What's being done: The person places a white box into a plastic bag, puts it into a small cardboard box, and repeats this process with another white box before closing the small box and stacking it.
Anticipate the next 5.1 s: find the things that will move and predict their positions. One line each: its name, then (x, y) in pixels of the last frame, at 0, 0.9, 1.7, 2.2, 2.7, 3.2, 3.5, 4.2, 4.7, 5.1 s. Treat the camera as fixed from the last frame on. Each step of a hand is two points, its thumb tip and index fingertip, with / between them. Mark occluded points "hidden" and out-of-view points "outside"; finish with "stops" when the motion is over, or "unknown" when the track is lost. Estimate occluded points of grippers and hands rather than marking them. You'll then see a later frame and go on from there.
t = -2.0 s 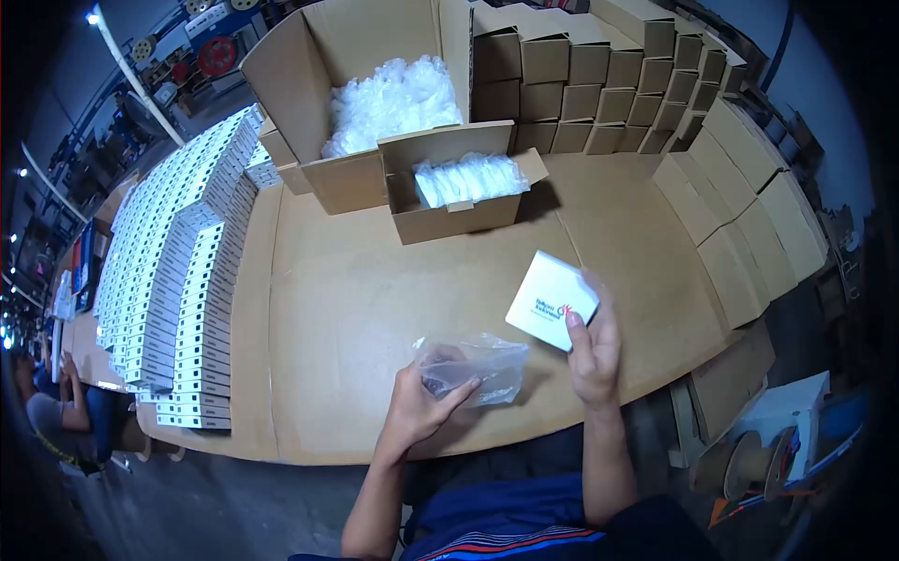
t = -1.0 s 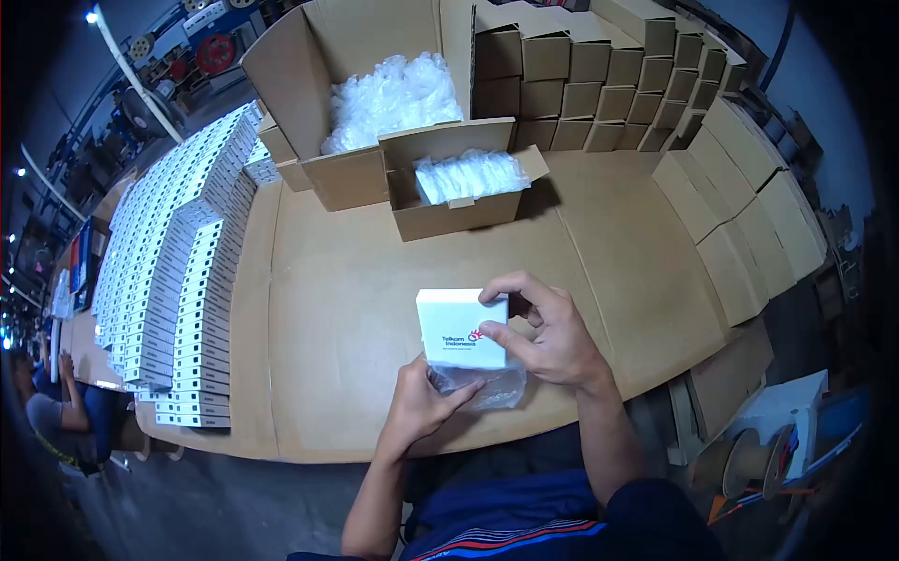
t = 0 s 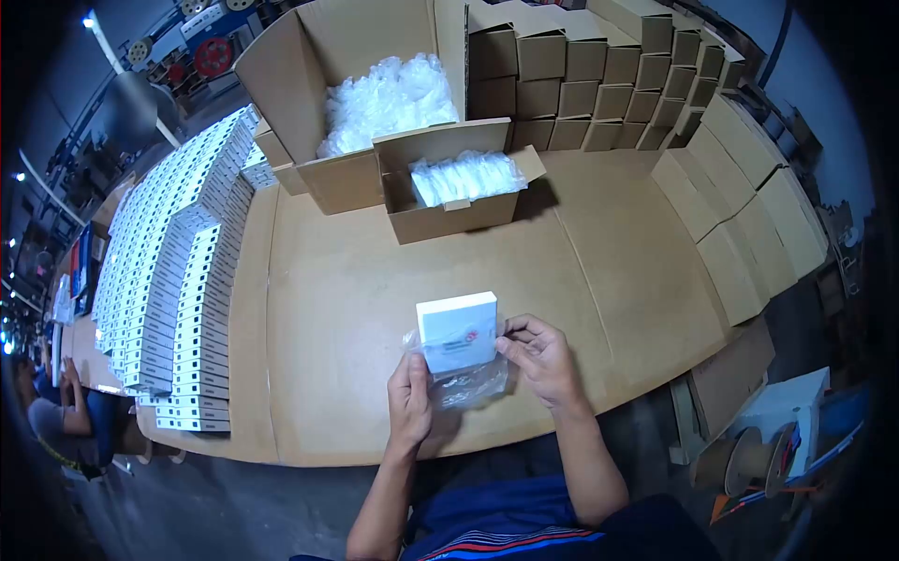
white box: (458, 332) (473, 350) (470, 364) (482, 351) (478, 360) (446, 339) (418, 268) (399, 166) (408, 182) (405, 187)
clear plastic bag: (461, 372) (468, 346) (465, 357) (474, 347) (475, 360) (443, 339) (413, 268) (397, 163) (407, 183) (405, 185)
left hand: (417, 356)/(435, 336) (448, 357)/(447, 330) (419, 343)/(450, 348) (415, 352)/(407, 327) (461, 373)/(452, 345) (443, 353)/(425, 311) (395, 274)/(371, 234) (394, 248)/(383, 205) (395, 251)/(384, 208) (392, 257)/(376, 208)
right hand: (497, 342)/(496, 332) (489, 361)/(492, 326) (485, 377)/(480, 350) (495, 367)/(496, 341) (496, 370)/(493, 339) (485, 351)/(479, 341) (452, 283)/(454, 267) (405, 193)/(410, 183) (414, 200)/(422, 200) (401, 233)/(425, 189)

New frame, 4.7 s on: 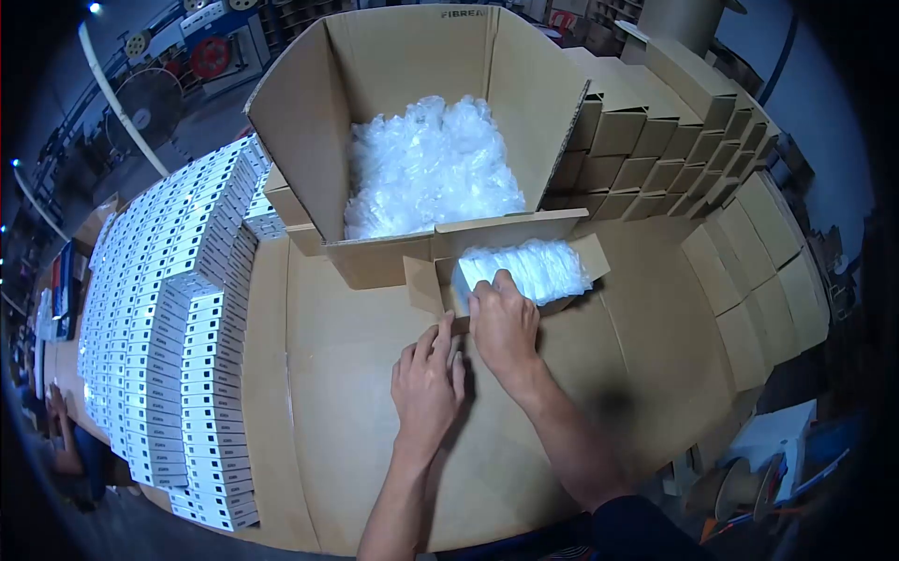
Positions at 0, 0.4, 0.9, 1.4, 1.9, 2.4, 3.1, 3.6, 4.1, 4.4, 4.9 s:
white box: hidden hidden hidden (182, 299) (280, 350) (509, 163) (416, 126) (455, 96) (467, 126) (473, 94) (555, 345)
clear plastic bag: hidden hidden hidden hidden hidden hidden (385, 137) (406, 125) (375, 99) (416, 114) (518, 410)
left hand: (456, 361)/(446, 314) (458, 373)/(443, 322) (192, 311)/(157, 278) (185, 307)/(181, 286) (305, 389)/(282, 375) (399, 176)/(385, 171) (383, 117)/(376, 125) (400, 129)/(390, 125) (358, 100)/(364, 122) (387, 109)/(386, 128) (458, 374)/(475, 395)
right hand: (476, 300)/(484, 299) (463, 341)/(490, 289) (250, 319)/(216, 273) (222, 277)/(187, 244) (292, 351)/(271, 320) (504, 200)/(485, 183) (388, 174)/(409, 154) (436, 112)/(437, 113) (430, 146)/(448, 135) (423, 116)/(438, 119) (554, 372)/(538, 387)

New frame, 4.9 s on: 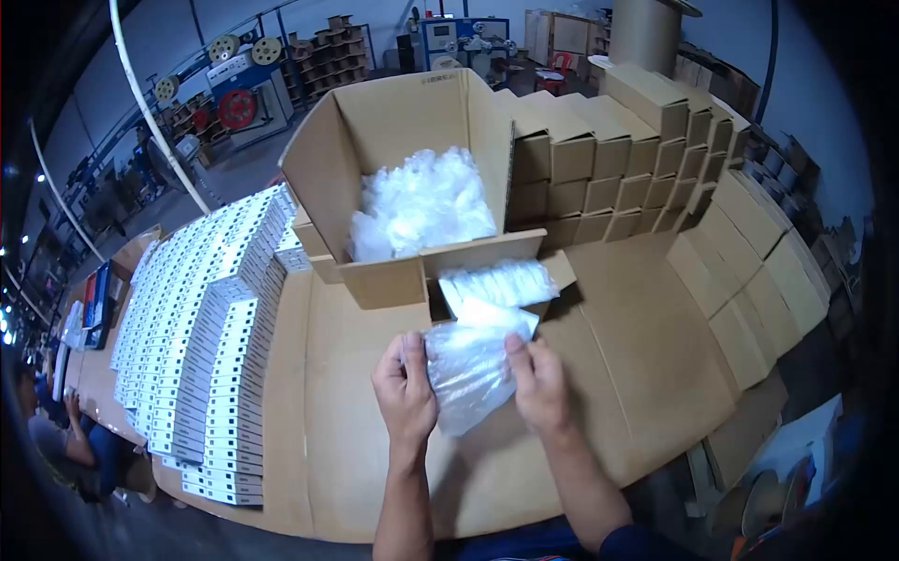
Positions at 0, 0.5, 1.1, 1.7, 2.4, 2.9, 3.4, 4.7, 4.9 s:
white box: (500, 324) (532, 420) (550, 445) (554, 446) (567, 433) (597, 407) (523, 447) (509, 442) (500, 447)
clear plastic bag: (468, 373) (491, 461) (522, 497) (518, 476) (509, 438) (517, 463) (523, 474) (509, 476) (503, 476)
left hand: (412, 333)/(430, 355) (439, 429)/(449, 441) (525, 469)/(523, 461) (510, 449)/(514, 422) (482, 454)/(457, 416) (525, 482)/(508, 456) (528, 484)/(512, 461) (493, 468)/(489, 448) (466, 457)/(482, 446)
right hand: (498, 344)/(492, 363) (521, 452)/(517, 453) (535, 476)/(541, 467) (535, 477)/(544, 471) (541, 460)/(548, 454) (615, 420)/(631, 388) (560, 449)/(542, 458) (524, 417)/(531, 408) (526, 422)/(529, 409)

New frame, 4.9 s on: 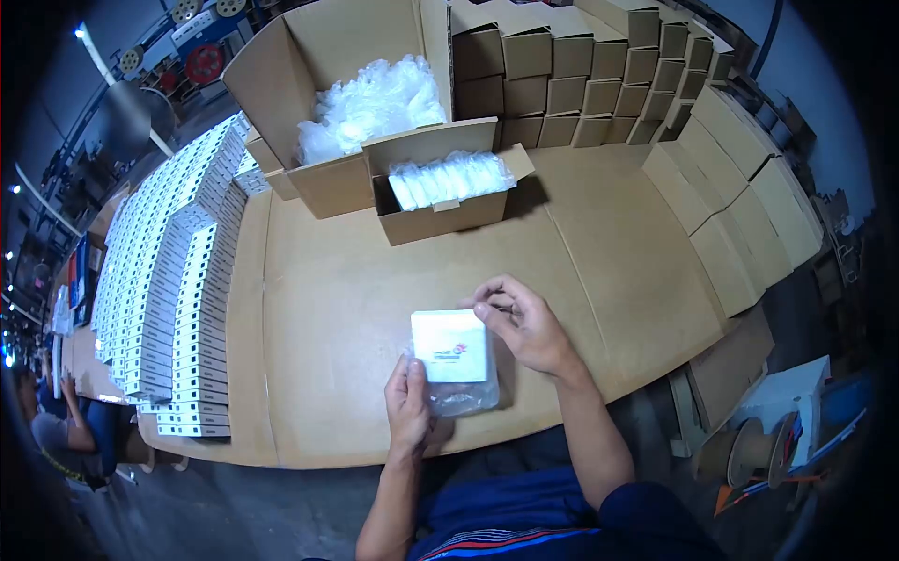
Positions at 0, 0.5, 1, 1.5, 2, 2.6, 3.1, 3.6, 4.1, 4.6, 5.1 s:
white box: (449, 346) (452, 353) (466, 360) (468, 361) (463, 362) (477, 352) (461, 354) (425, 283) (376, 170) (377, 185) (379, 191)
clear plastic bag: (457, 383) (453, 362) (463, 351) (467, 357) (459, 354) (473, 352) (455, 355) (420, 284) (374, 167) (377, 183) (379, 189)
left hand: (414, 360)/(433, 348) (403, 362)/(410, 334) (409, 355)/(422, 328) (433, 354)/(451, 351) (413, 345)/(434, 351) (454, 370)/(452, 340) (442, 365)/(428, 341) (398, 287)/(382, 249) (376, 246)/(364, 208) (367, 242)/(361, 206) (367, 245)/(362, 208)
right hand: (474, 313)/(478, 300) (496, 346)/(493, 339) (479, 365)/(486, 326) (490, 358)/(487, 343) (476, 376)/(472, 351) (480, 367)/(476, 342) (480, 366)/(476, 338) (454, 297)/(449, 276) (374, 175)/(378, 163) (371, 200)/(379, 192) (370, 236)/(378, 195)

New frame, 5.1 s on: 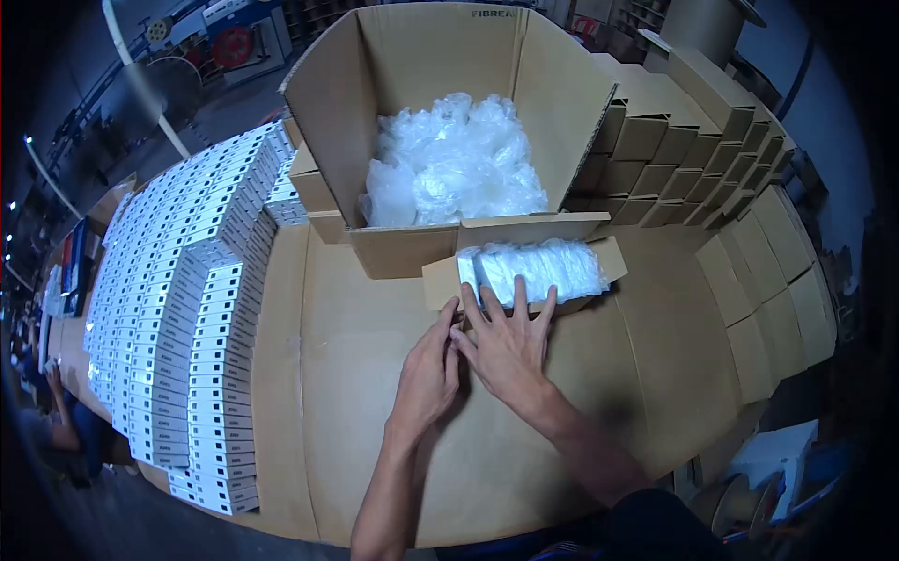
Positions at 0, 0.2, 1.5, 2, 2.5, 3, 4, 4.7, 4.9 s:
white box: hidden hidden (198, 260) (333, 289) (503, 135) (511, 91) (470, 149) (604, 422) (594, 444)
clear plastic bag: hidden hidden hidden hidden hidden (441, 97) (437, 231) (545, 446) (550, 478)
left hand: (454, 344)/(452, 300) (437, 356)/(428, 307) (202, 273)/(194, 252) (333, 349)/(324, 332) (398, 155)/(383, 155) (401, 91)/(396, 87) (410, 160)/(411, 161) (508, 460)/(518, 452) (525, 485)/(522, 481)
right hand: (456, 332)/(472, 286) (453, 337)/(469, 284) (237, 255)/(225, 200) (356, 300)/(335, 296) (502, 168)/(484, 157) (450, 105)/(470, 96) (471, 216)/(472, 189) (576, 460)/(577, 449) (574, 482)/(574, 473)

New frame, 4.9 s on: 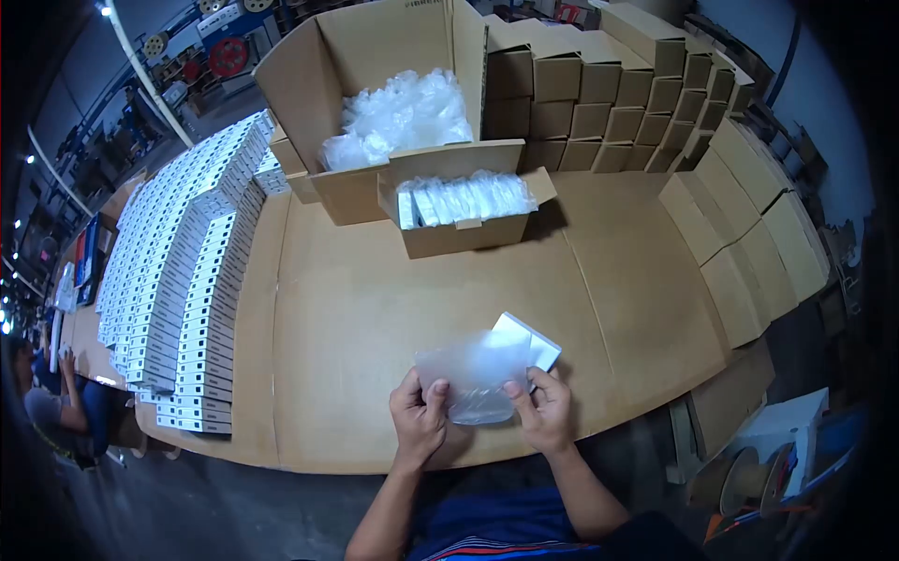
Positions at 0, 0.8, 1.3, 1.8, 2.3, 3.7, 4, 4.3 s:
white box: (523, 348) (516, 373) (530, 369) (531, 363) (512, 330) (477, 371) (469, 365) (477, 373)
clear plastic bag: (473, 379) (484, 379) (466, 368) (471, 375) (489, 405) (476, 405) (473, 393) (473, 369)
left hand: (439, 375)/(444, 379) (469, 366)/(458, 364) (439, 365)/(378, 317) (481, 400)/(458, 363) (491, 423)/(475, 387) (438, 383)/(456, 370) (428, 378)/(449, 365) (428, 377)/(437, 348)
right hand: (502, 387)/(507, 383) (498, 409)/(509, 392) (508, 399)/(512, 395) (526, 389)/(516, 376) (531, 344)/(562, 310) (502, 340)/(501, 330) (511, 366)/(507, 357) (517, 362)/(514, 349)

